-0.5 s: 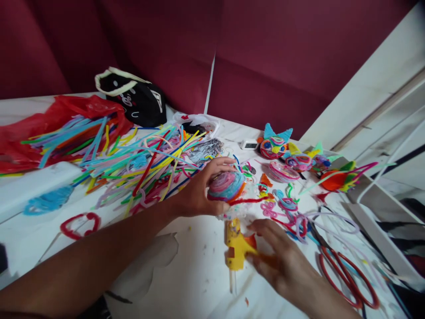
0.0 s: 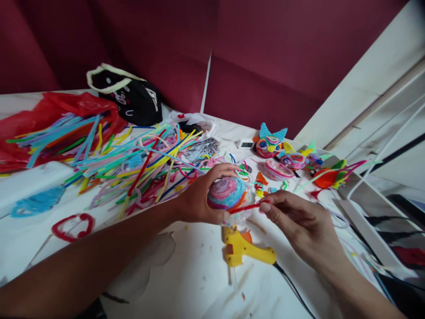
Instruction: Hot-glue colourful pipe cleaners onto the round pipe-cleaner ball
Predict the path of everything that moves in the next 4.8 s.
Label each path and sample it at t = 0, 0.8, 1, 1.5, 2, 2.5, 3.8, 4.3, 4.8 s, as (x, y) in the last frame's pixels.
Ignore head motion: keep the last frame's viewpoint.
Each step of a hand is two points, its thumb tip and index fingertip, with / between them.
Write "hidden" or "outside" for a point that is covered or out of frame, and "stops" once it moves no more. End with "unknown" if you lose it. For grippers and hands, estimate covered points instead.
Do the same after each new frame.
round multicoloured pipe-cleaner ball: (227, 193) (230, 199) (231, 199) (231, 201) (235, 202) (239, 200) (240, 202) (240, 203) (240, 206)
left hand: (231, 224)/(239, 172) (227, 225)/(242, 178) (225, 222)/(243, 179) (224, 222)/(246, 180) (231, 229)/(249, 182) (231, 227)/(247, 179) (225, 219)/(247, 191) (225, 221)/(247, 192) (226, 223)/(248, 196)
right hand: (262, 207)/(260, 208) (251, 199)/(255, 203) (249, 202)/(257, 197) (250, 201)/(248, 199) (255, 201)/(252, 194) (259, 197)/(262, 193) (260, 197)/(262, 191) (261, 194)/(257, 189) (257, 198)/(257, 195)

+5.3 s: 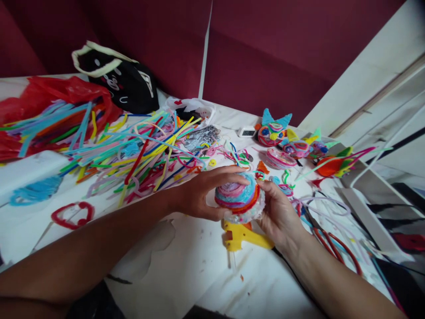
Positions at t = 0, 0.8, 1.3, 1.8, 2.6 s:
round multicoloured pipe-cleaner ball: (238, 194) (235, 199) (234, 201) (233, 202) (227, 176)
left hand: (230, 216)/(249, 186) (222, 215)/(251, 190) (222, 217)/(251, 194) (223, 219)/(253, 192) (227, 191)/(233, 158)
right hand: (254, 183)/(252, 177) (250, 186)/(247, 179) (249, 186)/(245, 180) (251, 181)/(244, 178) (263, 254)/(244, 227)

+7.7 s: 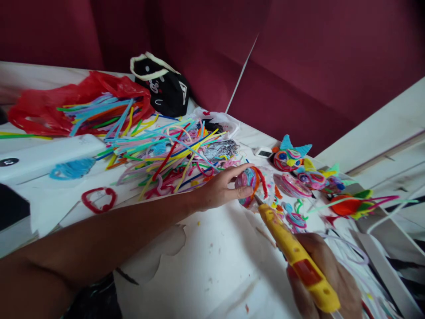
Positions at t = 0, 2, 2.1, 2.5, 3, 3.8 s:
yellow hot glue gun: hidden (278, 267) (266, 272) (243, 261) (246, 268) (246, 268)
left hand: (254, 192)/(254, 164) (252, 184)/(250, 161) (250, 182)/(247, 158) (249, 184)/(249, 159) (254, 194)/(256, 165) (253, 197)/(256, 168)

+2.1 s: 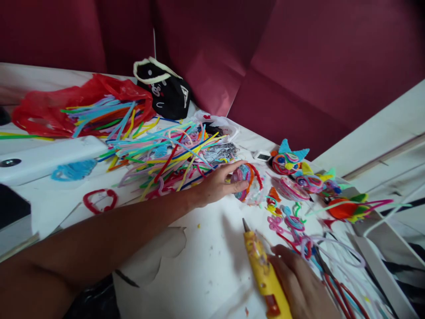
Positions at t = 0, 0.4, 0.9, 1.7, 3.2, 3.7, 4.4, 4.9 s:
round multicoloured pipe-cleaner ball: (246, 183) (246, 182) (251, 188) (250, 189) (248, 191) (248, 192) (246, 194) (243, 195)
yellow hot glue gun: (266, 275) (243, 263) (245, 271) stops
left hand: (249, 185)/(247, 161) (249, 187)/(248, 162) (253, 197)/(256, 168) (253, 200)/(256, 171) (248, 207)/(255, 176) (245, 208)/(254, 177) (242, 206)/(253, 179) (237, 206)/(252, 184)
right hand: (276, 289)/(267, 257) (261, 281)/(246, 255) (273, 194)/(266, 201) (261, 197)/(257, 199) (256, 201)/(255, 202) (256, 201)/(255, 207) (255, 201)/(257, 213) (252, 204)/(248, 206)

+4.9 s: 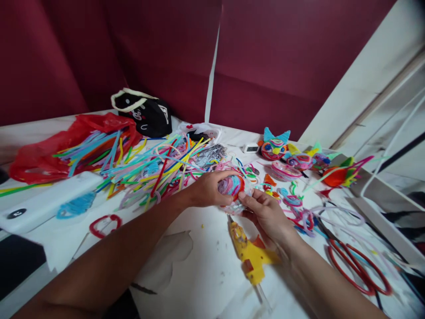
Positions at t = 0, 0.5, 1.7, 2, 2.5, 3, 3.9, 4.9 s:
round multicoloured pipe-cleaner ball: (232, 187) (235, 191) (236, 193) (235, 192) (235, 191) (238, 193) (247, 180) (247, 182)
left hand: (230, 199)/(240, 175) (232, 203)/(242, 179) (235, 203)/(241, 178) (233, 204)/(242, 178) (233, 203)/(242, 176) (228, 205)/(249, 179) (227, 190)/(239, 169) (248, 193)/(236, 177)
right hand: (238, 192)/(239, 196) (242, 198)/(240, 200) (246, 197)/(241, 197) (246, 196)/(241, 197) (245, 197)/(242, 198) (253, 192)/(252, 193) (248, 195)/(254, 193) (240, 210)/(243, 218)

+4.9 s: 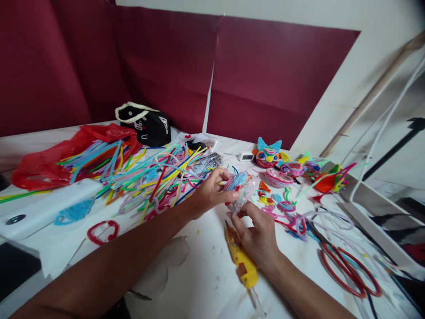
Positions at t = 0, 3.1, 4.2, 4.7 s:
left hand: (240, 196)/(230, 182) (240, 211)/(240, 174) stops

